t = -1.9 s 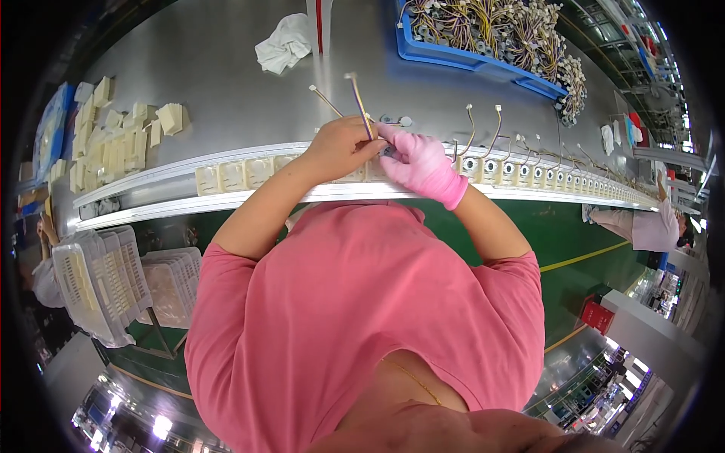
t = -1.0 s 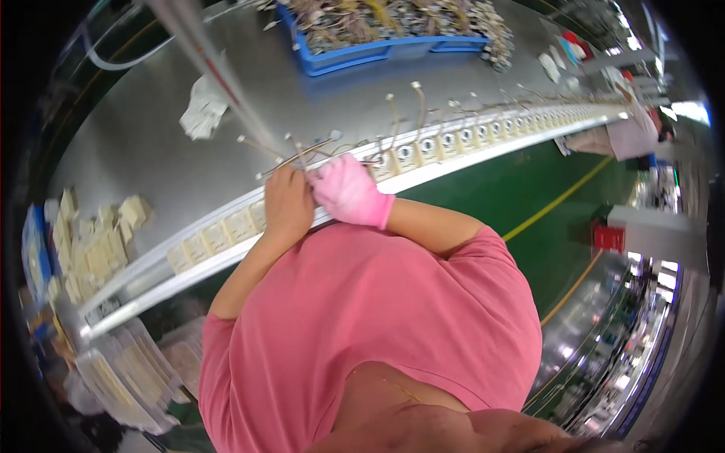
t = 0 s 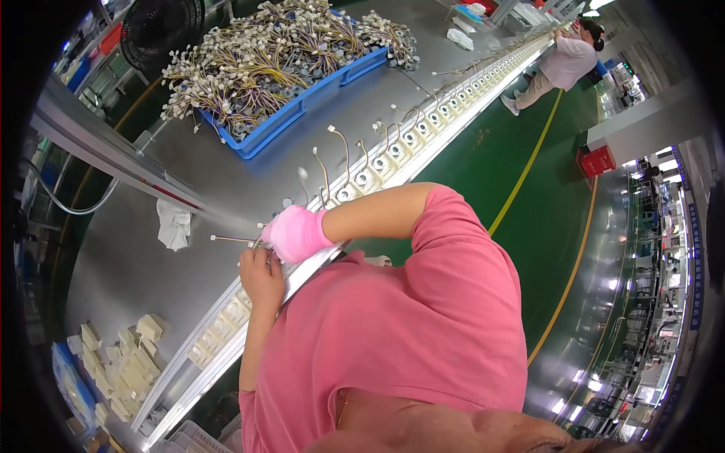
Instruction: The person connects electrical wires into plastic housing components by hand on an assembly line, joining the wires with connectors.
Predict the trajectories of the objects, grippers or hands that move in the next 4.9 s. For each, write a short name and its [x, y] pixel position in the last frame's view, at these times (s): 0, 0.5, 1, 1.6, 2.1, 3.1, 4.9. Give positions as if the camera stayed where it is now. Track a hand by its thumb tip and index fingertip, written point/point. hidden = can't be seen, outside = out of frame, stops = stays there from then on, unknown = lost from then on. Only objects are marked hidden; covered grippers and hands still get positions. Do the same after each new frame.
wire harness with round gray component: [258, 239] [274, 208] [235, 278] [244, 257] stops
wire harness with round gray component: hidden hidden hidden [281, 224] [280, 223] [251, 253] [256, 267]
left hand: [273, 257]/[269, 256] [280, 255]/[273, 251] [284, 253]/[280, 247] [288, 257]/[281, 253] [286, 259]/[280, 253] [264, 272]/[258, 271] [267, 273]/[259, 265]
right hand: [287, 251]/[284, 245] [283, 246]/[284, 244] [293, 238]/[296, 234] [277, 214]/[275, 208] [279, 211]/[277, 210] [273, 274]/[270, 260] [277, 265]/[253, 258]

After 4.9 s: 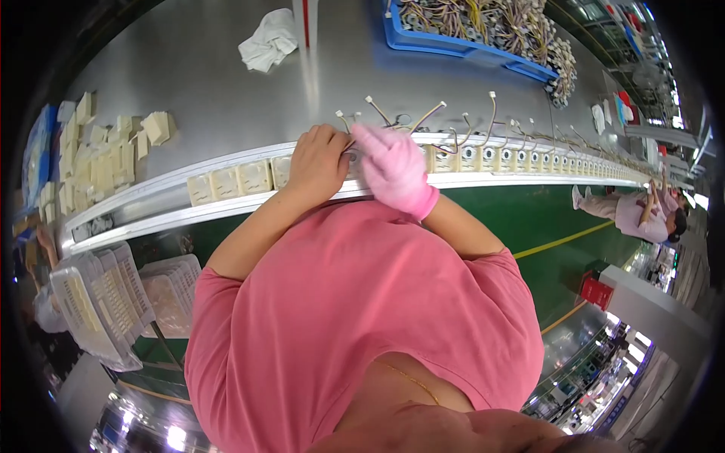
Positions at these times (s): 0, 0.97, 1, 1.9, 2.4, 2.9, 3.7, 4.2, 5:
wire harness with round gray component: [351, 143] [349, 140] [349, 139] [361, 146] [373, 139] [369, 121] stops
wire harness with round gray component: hidden hidden hidden hidden [369, 111] [371, 19] [265, 103] [313, 146] [345, 141]
left hand: [342, 154]/[343, 142] [346, 149]/[345, 141] [346, 149]/[345, 140] [353, 157]/[352, 147] [347, 158]/[345, 152] [337, 96]/[327, 60] [308, 93]/[316, 112] [317, 158]/[314, 156] [311, 159]/[311, 149]
right hand: [368, 157]/[353, 132] [363, 150]/[362, 145] [363, 152]/[361, 148] [374, 147]/[379, 144] [385, 120]/[394, 118] [363, 45]/[372, 54] [321, 122]/[324, 108] [328, 168]/[333, 158] [322, 166]/[325, 160]

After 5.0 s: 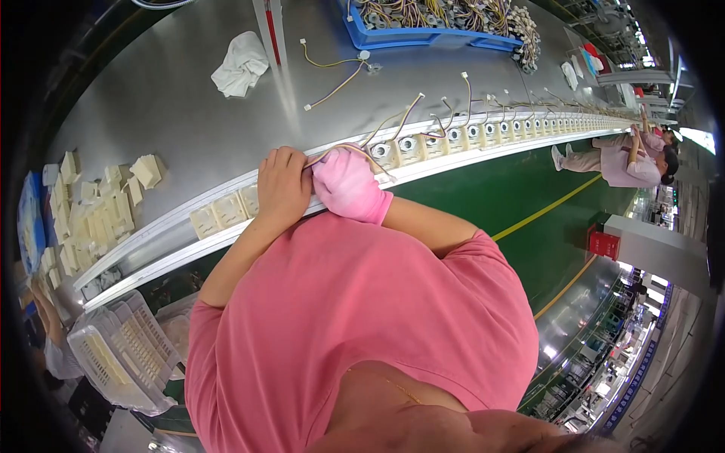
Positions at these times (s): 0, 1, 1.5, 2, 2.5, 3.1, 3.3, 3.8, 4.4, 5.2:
wire harness with round gray component: [338, 147] [317, 164] [317, 160] [321, 160] [326, 158] [325, 138] [318, 124] stops
wire harness with round gray component: [339, 87] [339, 87] [339, 87] [339, 87] [339, 87] [339, 98] [341, 49] [283, 98] [241, 142] [249, 179]
left hand: [307, 172]/[305, 163] [312, 168]/[309, 162] [314, 166]/[309, 162] [316, 165]/[316, 160] [315, 167]/[316, 159] [298, 165]/[302, 154] [288, 158]/[288, 144] [320, 114]/[316, 118] [267, 124]/[281, 138] [272, 183]/[269, 175]
right hand: [318, 176]/[320, 170] [333, 164]/[311, 148] [325, 157]/[326, 151] [331, 160]/[337, 156] [335, 156]/[338, 154] [354, 90]/[352, 87] [351, 55]/[353, 55] outside/[207, 12] [280, 162]/[273, 134] [282, 190]/[281, 179]

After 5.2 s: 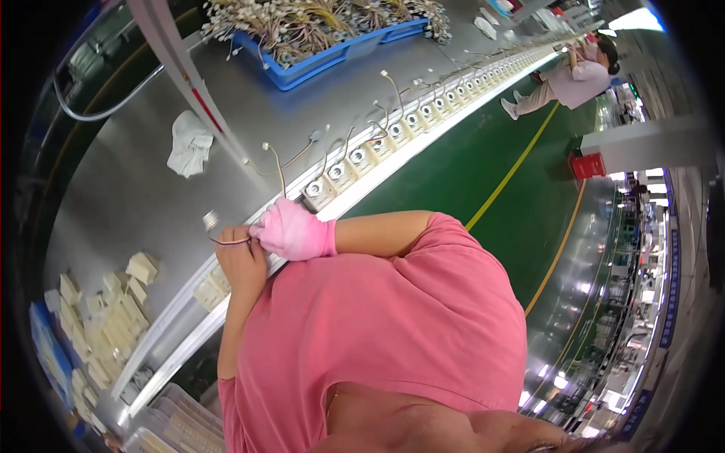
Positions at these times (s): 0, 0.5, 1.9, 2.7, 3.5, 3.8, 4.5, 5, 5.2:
wire harness with round gray component: [234, 241] [286, 207] [258, 228] [268, 220] [271, 218] [271, 193] [270, 201] stops
wire harness with round gray component: [294, 159] [294, 159] [294, 159] [294, 159] [294, 159] [294, 159] [227, 161] [196, 224] [183, 223]
left hand: [255, 238]/[251, 231] [254, 244]/[247, 232] [261, 229]/[256, 226] [267, 232]/[264, 224] [270, 234]/[264, 228] [268, 235]/[260, 230] [225, 197]/[206, 179] [191, 216]/[197, 194] [194, 212]/[209, 200]
right hand: [266, 240]/[262, 231] [265, 270]/[235, 268] [269, 224]/[268, 220] [274, 214]/[276, 210] [280, 211]/[280, 207] [275, 118]/[264, 118] [214, 150]/[221, 155] [218, 230]/[217, 217] [217, 228]/[211, 221]

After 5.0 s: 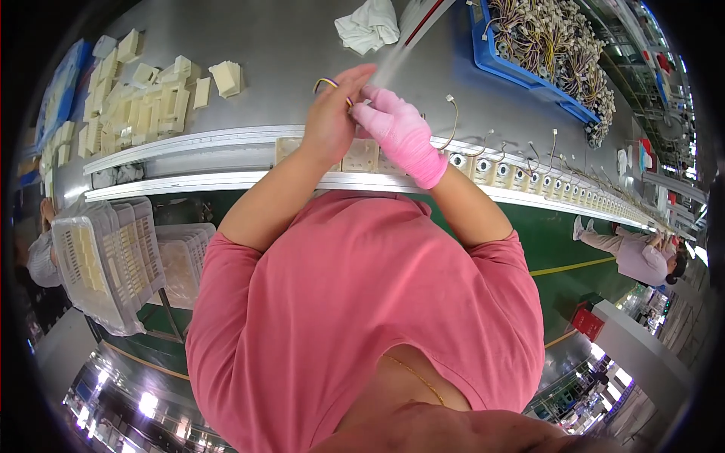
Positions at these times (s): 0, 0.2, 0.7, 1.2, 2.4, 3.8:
wire harness with round gray component: [336, 87] [326, 75] [342, 86] [369, 137] [366, 125] [390, 100]
left hand: [349, 77]/[368, 66] [355, 78]/[370, 82] [359, 115]/[344, 135] [344, 150]/[343, 145] [341, 148]/[342, 140] [359, 114]/[355, 126]
right hand: [357, 111]/[358, 100] [362, 109]/[358, 99] [361, 136]/[360, 114] [349, 159]/[356, 127] [351, 151]/[354, 130] [364, 140]/[364, 109]

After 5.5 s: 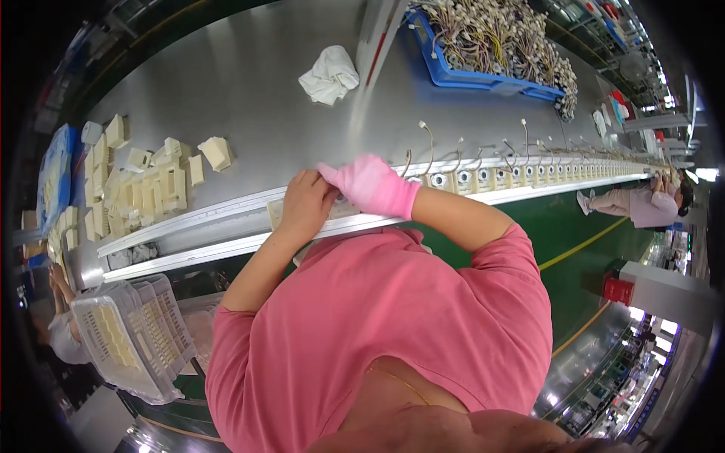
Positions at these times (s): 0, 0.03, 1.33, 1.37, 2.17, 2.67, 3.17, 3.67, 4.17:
wire harness with round gray component: [479, 162] [479, 162] [479, 162] [479, 162] [479, 162] [517, 165] [582, 162] [595, 162] [599, 154]
wire harness with round gray component: [459, 160] [459, 160] [459, 160] [459, 160] [459, 160] [500, 162] [574, 160] [591, 160] [594, 155]
wire harness with round gray component: [432, 151] [432, 151] [432, 151] [432, 151] [432, 151] [477, 155] [563, 154] [583, 155] [586, 148]
wire harness with round gray component: [408, 163] [408, 163] [408, 163] [408, 163] [408, 163] [454, 161] [553, 156] [576, 158] [577, 154]
wire harness with round gray component: [336, 191] [336, 192] [353, 184] [353, 183] [360, 142] [413, 140] [521, 139] [550, 147] [548, 149]
row of cream plastic housings: [463, 180] [463, 180] [463, 180] [463, 180] [463, 180] [527, 179] [591, 174] [604, 171] [606, 163]
left hand: [333, 193]/[330, 184] [335, 193]/[331, 185] [341, 190]/[340, 184] [340, 192]/[340, 185] [293, 196]/[290, 166] [352, 178]/[349, 160] [487, 160]/[482, 140] [524, 166]/[520, 147] [525, 174]/[523, 152]
right hand: [344, 192]/[327, 169] [345, 194]/[331, 172] [361, 184]/[363, 183] [361, 185]/[361, 184] [322, 208]/[323, 182] [370, 204]/[369, 171] [517, 209]/[523, 189] [563, 193]/[572, 179] [574, 117]/[573, 108]

